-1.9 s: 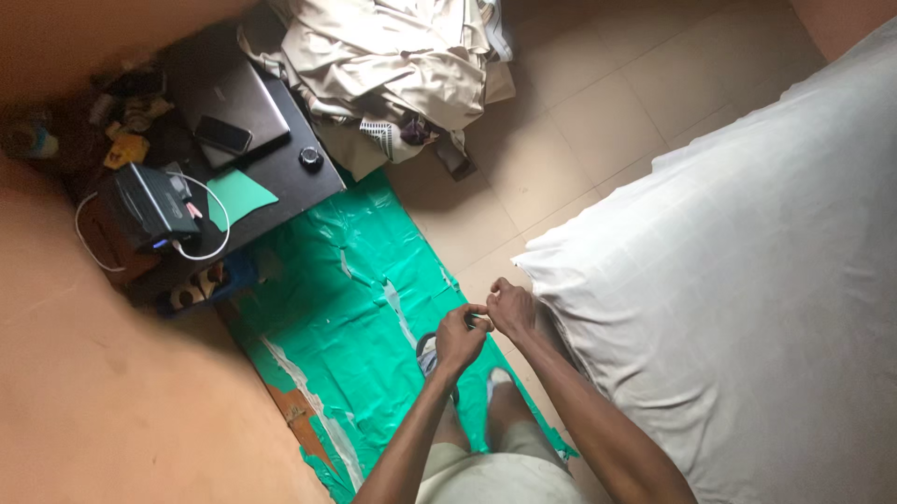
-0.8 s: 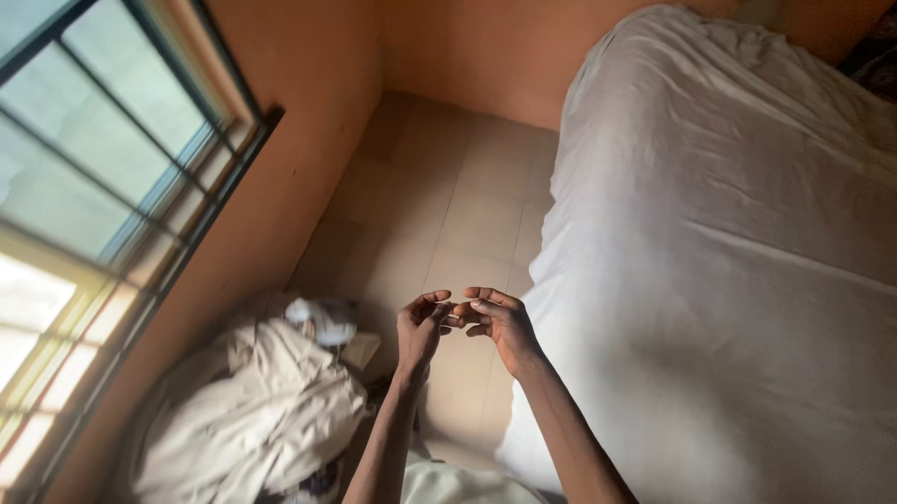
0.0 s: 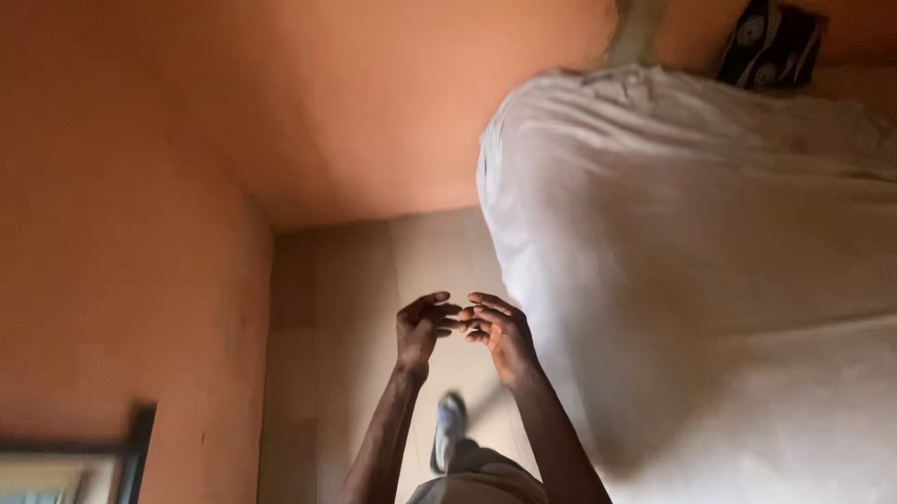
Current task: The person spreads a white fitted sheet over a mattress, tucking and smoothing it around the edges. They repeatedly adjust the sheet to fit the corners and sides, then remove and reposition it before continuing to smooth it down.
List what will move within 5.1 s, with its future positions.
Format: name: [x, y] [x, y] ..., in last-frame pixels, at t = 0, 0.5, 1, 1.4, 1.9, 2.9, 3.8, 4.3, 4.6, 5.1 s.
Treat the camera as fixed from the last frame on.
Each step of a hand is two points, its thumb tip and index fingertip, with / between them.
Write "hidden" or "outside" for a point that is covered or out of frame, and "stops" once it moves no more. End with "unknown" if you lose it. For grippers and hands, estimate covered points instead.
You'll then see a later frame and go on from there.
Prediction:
white checked bed sheet: [708, 273] [708, 273] [708, 273] [708, 273] [683, 108] [709, 202] [722, 266] [759, 273] [788, 287] [862, 399]
left hand: [439, 309]/[446, 296] [449, 146]/[455, 145] [476, 69]/[481, 74] [501, 53]/[505, 56] [534, 63]/[531, 62] [548, 150]/[558, 147] [612, 245]/[617, 249] [685, 280]/[674, 289] [727, 334]/[711, 308] outside/[888, 490]
right hand: [479, 307]/[470, 298] [471, 140]/[466, 141] [503, 83]/[497, 84] [544, 70]/[543, 72] [531, 107]/[534, 106] [570, 159]/[582, 166] [646, 339]/[652, 345] [677, 351]/[681, 360] [696, 362]/[714, 366] outside

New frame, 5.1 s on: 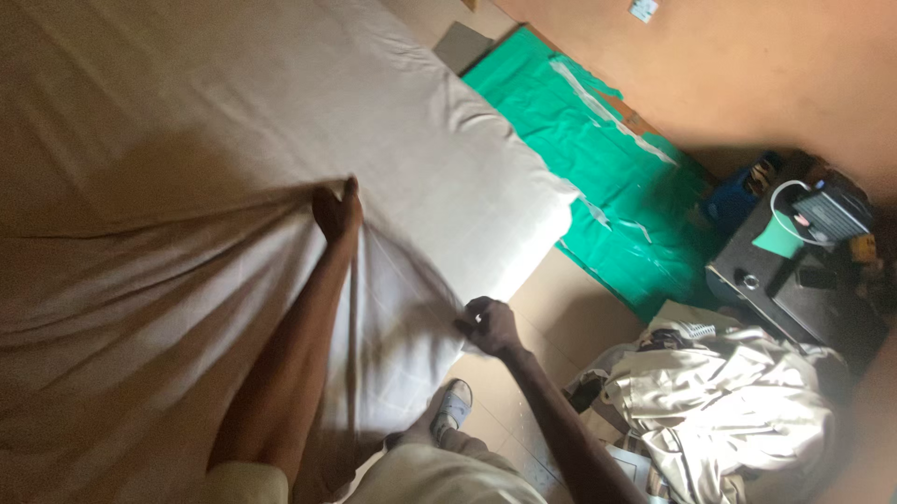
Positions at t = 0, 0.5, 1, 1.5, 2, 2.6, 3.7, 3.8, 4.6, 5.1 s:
white checked bed sheet: [252, 238] [311, 144] [366, 103] [395, 109] [354, 181] [361, 248] [436, 313] [442, 318] [411, 325] [326, 249]
left hand: [351, 173]/[322, 186] [447, 81]/[427, 111] [451, 89]/[435, 118] [501, 133]/[482, 146] [548, 208]/[552, 218] [420, 373]/[422, 372] outside outside outside [479, 464]/[478, 455]
right hand: [456, 323]/[462, 316] [564, 230]/[557, 230] [581, 199]/[565, 204] [597, 213]/[590, 219] [578, 209]/[578, 219] [590, 223]/[581, 225] [631, 255]/[620, 242] [631, 261]/[618, 246] [630, 330]/[642, 315] [580, 309]/[575, 307]

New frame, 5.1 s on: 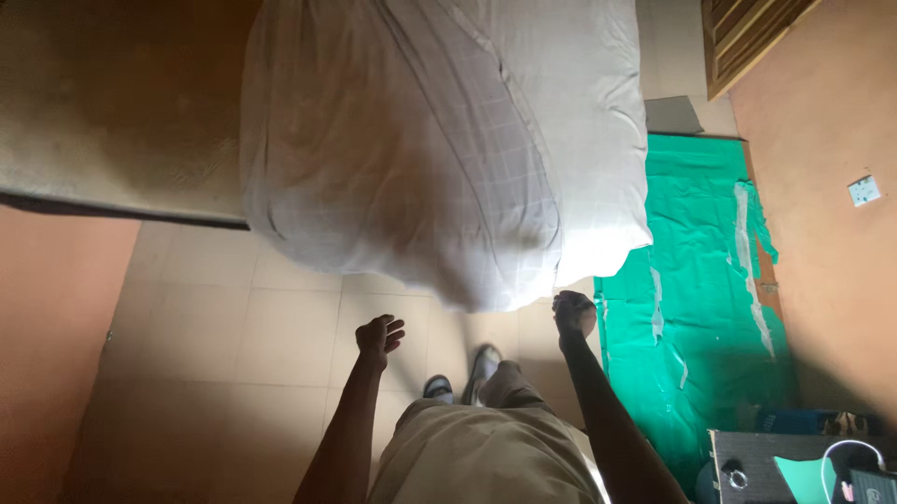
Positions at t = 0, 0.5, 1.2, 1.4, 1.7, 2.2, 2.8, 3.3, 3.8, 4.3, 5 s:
white checked bed sheet: [442, 147] [442, 147] [432, 112] [429, 117] [435, 119] [475, 113] [472, 91] [461, 85] [463, 96] [483, 91] [494, 77]
left hand: [388, 317]/[393, 315] [455, 205]/[455, 202] [511, 177]/[511, 178] [560, 192]/[546, 195] [569, 194]/[564, 182] [657, 193]/[647, 188] [580, 232]/[574, 225] [598, 258]/[586, 247] [615, 255]/[611, 249] [635, 259]/[639, 256] [629, 219]/[630, 219]
right hand: [560, 295]/[559, 292] [556, 185]/[553, 186] [549, 156]/[548, 158] [575, 168]/[574, 170] [574, 162]/[572, 165] [630, 136]/[626, 141] [586, 116]/[591, 114] [565, 77]/[568, 98] [569, 77]/[559, 86] [641, 73]/[620, 86] [631, 87]/[632, 91]

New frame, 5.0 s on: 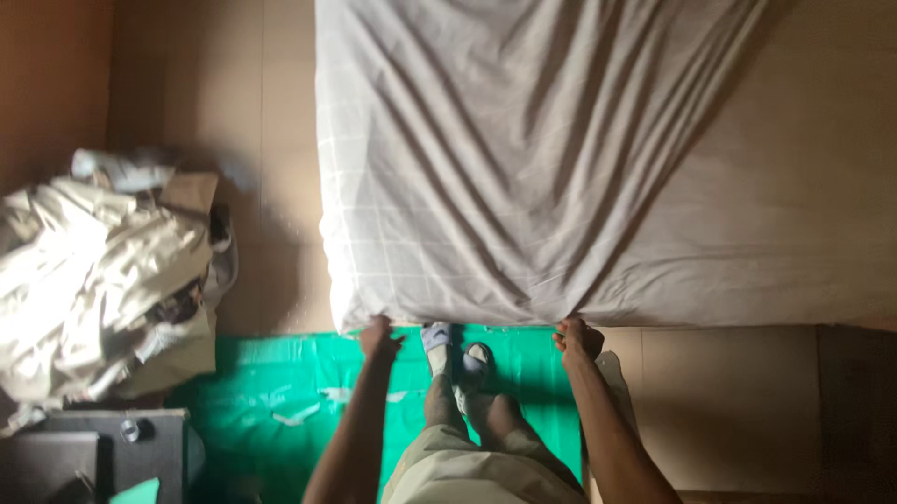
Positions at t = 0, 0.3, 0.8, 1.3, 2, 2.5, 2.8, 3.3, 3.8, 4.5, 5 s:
white checked bed sheet: [589, 161] [617, 127] [617, 127] [617, 127] [658, 109] [634, 105] [634, 105] [648, 102] [652, 116] [666, 131] [691, 144]
left hand: [383, 309]/[390, 315] [493, 293]/[499, 293] [647, 257]/[643, 255] [653, 209]/[657, 208] [689, 190]/[689, 194] [718, 153]/[709, 154] [723, 138]/[717, 134] [759, 142]/[748, 111] [844, 194]/[845, 167] [822, 294]/[823, 285] [794, 321]/[787, 318]
right hand: [566, 315]/[564, 320] [602, 293]/[597, 293] [745, 306]/[734, 303] [830, 234]/[812, 232] [717, 130]/[707, 108] [722, 124]/[717, 96] [733, 108]/[730, 83] [784, 85]/[785, 94] [883, 94]/[883, 103] outside outside

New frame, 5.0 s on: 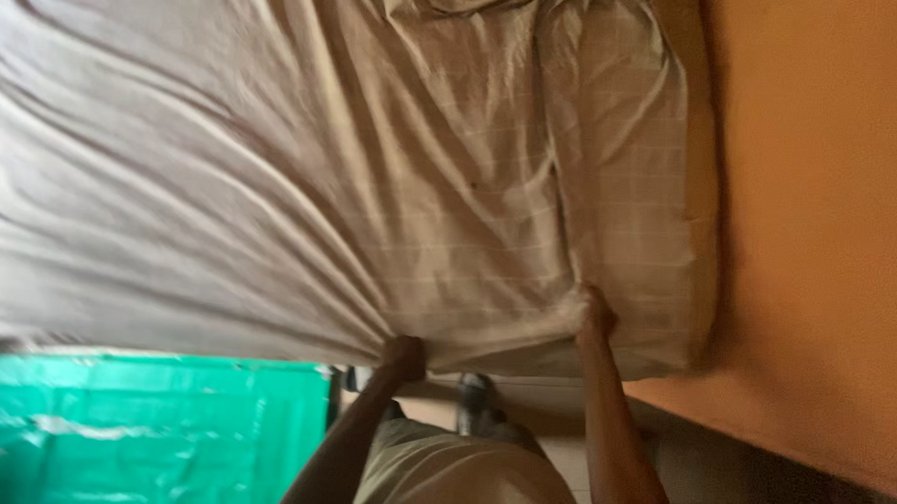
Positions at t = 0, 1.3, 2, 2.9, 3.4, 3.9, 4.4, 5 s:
white checked bed sheet: [364, 182] [411, 262] [421, 243] [436, 212] [416, 174] [421, 167] [465, 179] [473, 218]
left hand: [416, 362]/[415, 359] [445, 411]/[443, 415] [449, 407]/[448, 407] [592, 341]/[577, 331] [557, 301]/[550, 295] [574, 308]/[577, 311] [610, 325]/[590, 312] [603, 362]/[594, 365]
right hand: [589, 287]/[591, 287] [597, 363]/[596, 363] [601, 360]/[601, 363] [604, 297]/[602, 286] [589, 272]/[581, 276] [614, 254]/[607, 259] [648, 319]/[644, 325] [695, 346]/[691, 354]

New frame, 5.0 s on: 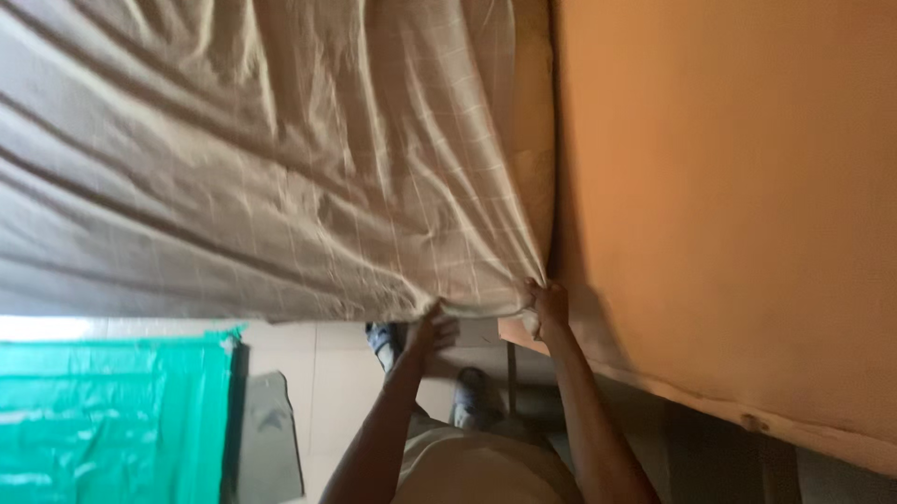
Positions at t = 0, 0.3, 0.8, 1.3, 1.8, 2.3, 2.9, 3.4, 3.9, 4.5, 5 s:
white checked bed sheet: [280, 161] [295, 194] [298, 205] [281, 181] [276, 127] [309, 125] [300, 149] [296, 141] [283, 133] [305, 145] [291, 145]
left hand: [436, 302]/[441, 309] [409, 321]/[414, 321] [399, 359]/[396, 361] [412, 346]/[410, 345] [469, 249]/[466, 250] [455, 254]/[454, 271] [448, 277]/[437, 244] [466, 292]/[454, 279] [488, 275]/[493, 280] [462, 302]/[464, 301] [444, 300]/[442, 298]
right hand: [528, 280]/[528, 290] [535, 308]/[530, 307] [526, 341]/[530, 353] [511, 306]/[518, 306] [517, 260]/[529, 263] [466, 332]/[473, 327] [509, 291]/[515, 308] [531, 305]/[534, 319] [501, 296]/[496, 299] [540, 320]/[535, 317] [539, 318]/[542, 316]

